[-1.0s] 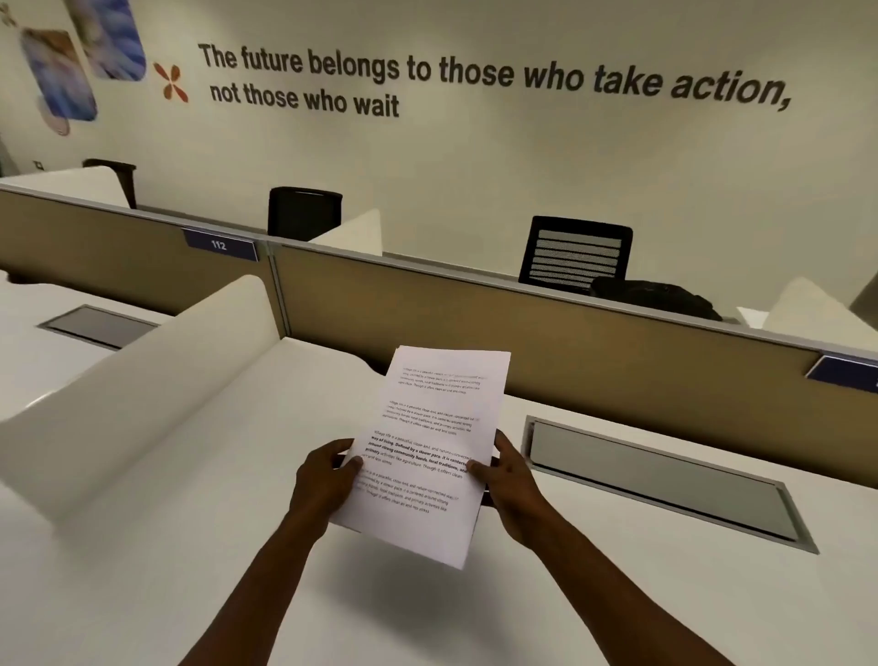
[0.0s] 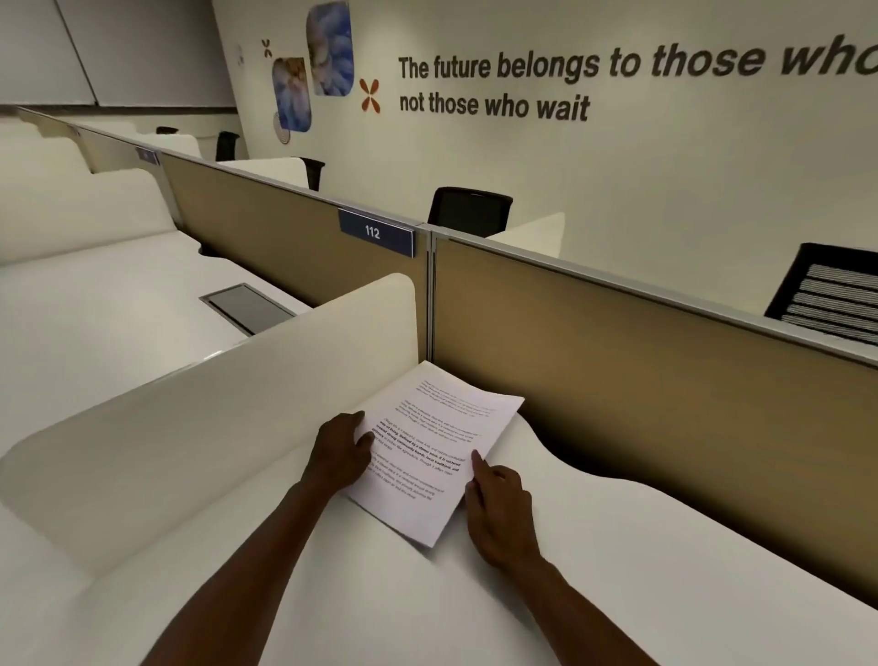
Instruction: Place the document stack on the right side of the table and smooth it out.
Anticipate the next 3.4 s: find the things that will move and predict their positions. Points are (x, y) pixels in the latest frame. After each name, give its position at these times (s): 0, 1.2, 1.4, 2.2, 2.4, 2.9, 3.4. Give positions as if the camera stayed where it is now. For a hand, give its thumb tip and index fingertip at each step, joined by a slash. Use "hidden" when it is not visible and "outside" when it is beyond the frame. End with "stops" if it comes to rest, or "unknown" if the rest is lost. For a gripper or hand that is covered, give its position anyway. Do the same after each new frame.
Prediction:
stack of printed white papers: (427, 448) (413, 440) stops
left hand: (369, 439)/(357, 417) (355, 418)/(352, 404) (357, 417)/(355, 405) (366, 414)/(355, 406) (364, 408)/(354, 398) (373, 415)/(353, 402) (366, 409)/(344, 398)
right hand: (474, 480)/(478, 448) (453, 482)/(460, 463) (452, 482)/(459, 460) (452, 485)/(458, 467) (452, 485)/(456, 465) (453, 487)/(455, 467) (474, 411)/(507, 395)

